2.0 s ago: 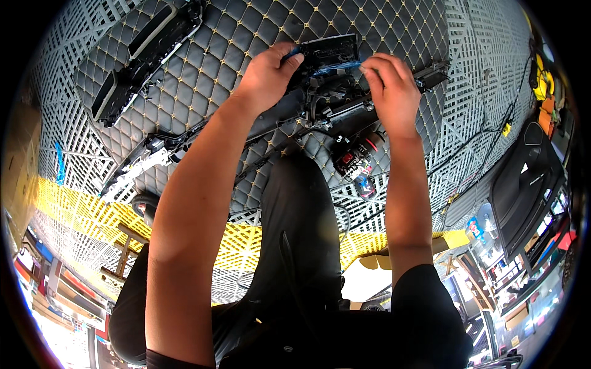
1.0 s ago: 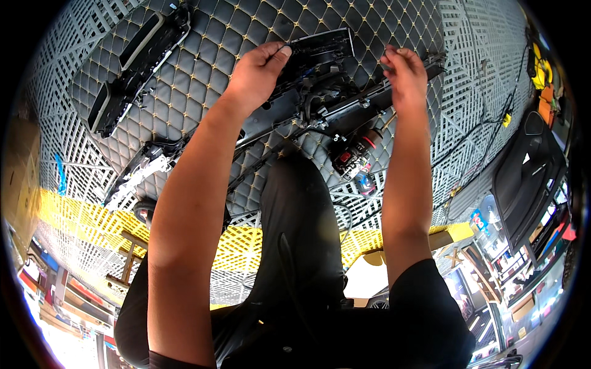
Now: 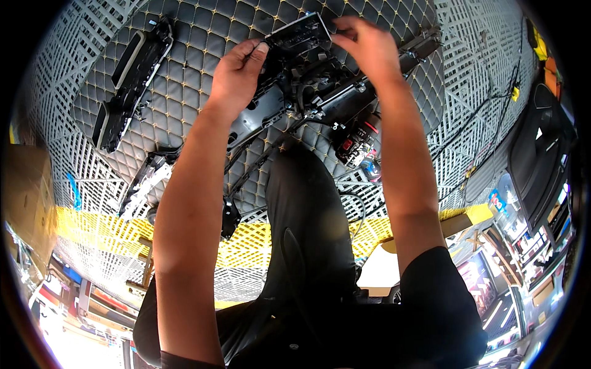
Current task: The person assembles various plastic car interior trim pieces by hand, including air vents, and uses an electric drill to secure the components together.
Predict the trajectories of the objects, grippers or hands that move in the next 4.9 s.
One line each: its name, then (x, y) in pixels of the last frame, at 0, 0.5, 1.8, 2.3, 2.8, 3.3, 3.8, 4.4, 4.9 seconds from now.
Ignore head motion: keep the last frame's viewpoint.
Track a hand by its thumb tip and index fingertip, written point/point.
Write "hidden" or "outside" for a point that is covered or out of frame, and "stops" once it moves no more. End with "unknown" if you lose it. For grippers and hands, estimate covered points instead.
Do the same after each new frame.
long black dashboard trim panel with end vent: (248, 122) (241, 119) (203, 135) (203, 141) (203, 143) (198, 141) (240, 121) (224, 127) (221, 129)
left hand: (266, 48)/(264, 45) (267, 47)/(257, 44) (292, 88)/(261, 59) (286, 98)/(266, 74) (286, 103)/(265, 70) (291, 84)/(267, 62) (294, 71)/(285, 56) (276, 59)/(269, 49) (271, 96)/(266, 67)
right hand: (330, 40)/(339, 23) (333, 86)/(338, 66) (321, 70)/(326, 47) (320, 69)/(325, 48) (313, 66)/(319, 45) (315, 70)/(322, 47) (323, 42)/(320, 34) (311, 38)/(309, 34) (314, 27)/(321, 22)

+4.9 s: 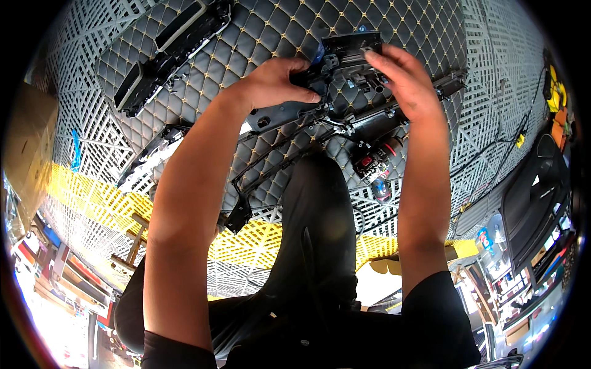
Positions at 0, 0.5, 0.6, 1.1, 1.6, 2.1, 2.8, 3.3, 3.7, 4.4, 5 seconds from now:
long black dashboard trim panel with end vent: (263, 120) (261, 115) (246, 116) (246, 116) (246, 116) (246, 116) (246, 116) (246, 116) (261, 103) (262, 112) (268, 111)
red and black cordless drill with long bit: (376, 161) (376, 161) (376, 161) (371, 167) (396, 253) outside outside (427, 313) (451, 261) (447, 259) (418, 261)
small silver screw: hidden hidden hidden hidden hidden (281, 199) (280, 215) (310, 77) (346, 45) (343, 57) (338, 74)
left hand: (314, 101)/(312, 73) (310, 86)/(300, 61) (273, 71)/(265, 59) (179, 96)/(175, 92) (259, 164)/(267, 155) (255, 199)/(270, 192) (261, 208)/(276, 206) (312, 87)/(336, 87) (319, 67)/(311, 43) (321, 88)/(329, 53) (322, 89)/(332, 54)
right hand: (373, 51)/(374, 47) (415, 171)/(422, 162) (400, 199)/(410, 190) (373, 189)/(398, 172) (387, 227)/(405, 213) (364, 315)/(355, 306) (367, 323)/(366, 311) (403, 269)/(406, 257) (422, 262)/(424, 247) (422, 264)/(426, 251) (414, 272)/(422, 253)

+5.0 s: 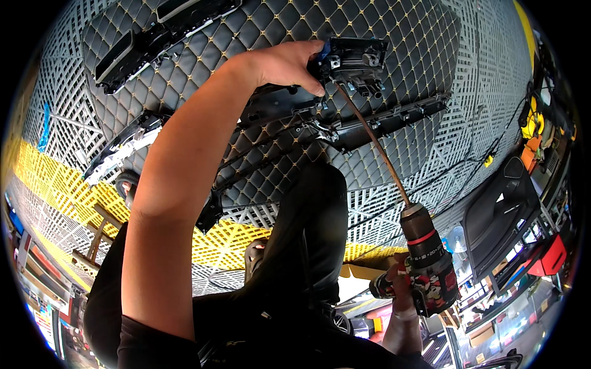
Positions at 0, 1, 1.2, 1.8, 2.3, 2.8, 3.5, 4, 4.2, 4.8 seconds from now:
long black dashboard trim panel with end vent: (257, 107) (273, 107) (275, 106) (275, 105) (272, 105) (272, 105) (271, 105) (272, 104) (271, 104) (254, 103)
red and black cordless drill with long bit: (428, 263) (425, 255) (418, 256) (415, 251) (419, 249) (423, 248) (440, 238) (426, 241) (423, 243) (432, 274)
right hand: (394, 275)/(401, 257) (420, 269)/(428, 252) (415, 267)/(423, 250) (413, 261)/(418, 246) (414, 260)/(418, 246) (416, 259)/(420, 246) (429, 257)/(430, 246) (423, 258)/(424, 249) (421, 258)/(421, 250) (402, 281)/(406, 274)

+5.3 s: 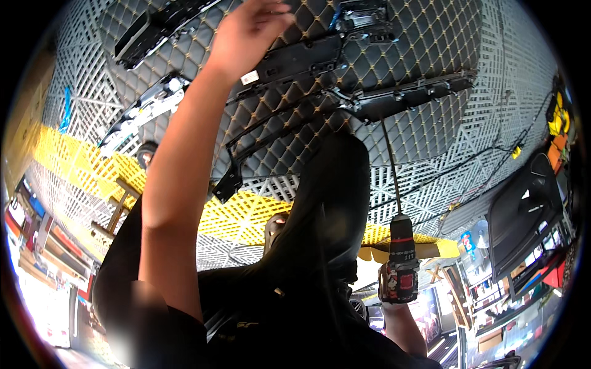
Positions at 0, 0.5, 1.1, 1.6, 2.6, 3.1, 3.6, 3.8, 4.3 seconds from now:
red and black cordless drill with long bit: (401, 263) (380, 238) (364, 232) (365, 235) (381, 242) (382, 271) (380, 268) (382, 268) (377, 267)
black double air vent assembly: (162, 26) (162, 26) (163, 6) (127, 41) stops
small silver screw: hidden hidden hidden hidden (192, 108) (271, 127) (274, 132) (276, 128) (292, 117)
left hand: (281, 22)/(274, 5) (180, 100)/(171, 94) (151, 40)/(132, 9) (146, 36)/(137, 16) (180, 104)/(186, 92) (260, 132)/(266, 123) (262, 128)/(271, 127) (268, 123)/(275, 123) (282, 110)/(292, 109)
right hand: (385, 266)/(389, 264) (388, 248)/(376, 244) (353, 248)/(355, 238) (353, 250)/(355, 242) (364, 255)/(369, 243) (357, 278)/(363, 269) (381, 266)/(368, 261) (369, 269)/(371, 260) (353, 275)/(363, 259)

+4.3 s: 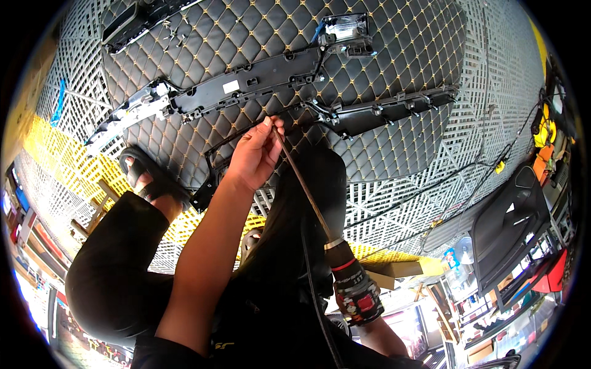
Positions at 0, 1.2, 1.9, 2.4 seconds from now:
red and black cordless drill with long bit: (354, 284) (381, 281) (389, 268) (395, 262)
small silver screw: (274, 127) (334, 90) (322, 91) (318, 89)
left hand: (265, 119)/(275, 120) (288, 71)/(293, 88) (291, 74)/(291, 91) (294, 75)/(295, 95)
right hand: (329, 292)/(339, 276) (350, 284)/(360, 276) (361, 273)/(367, 264) (368, 267)/(374, 249)

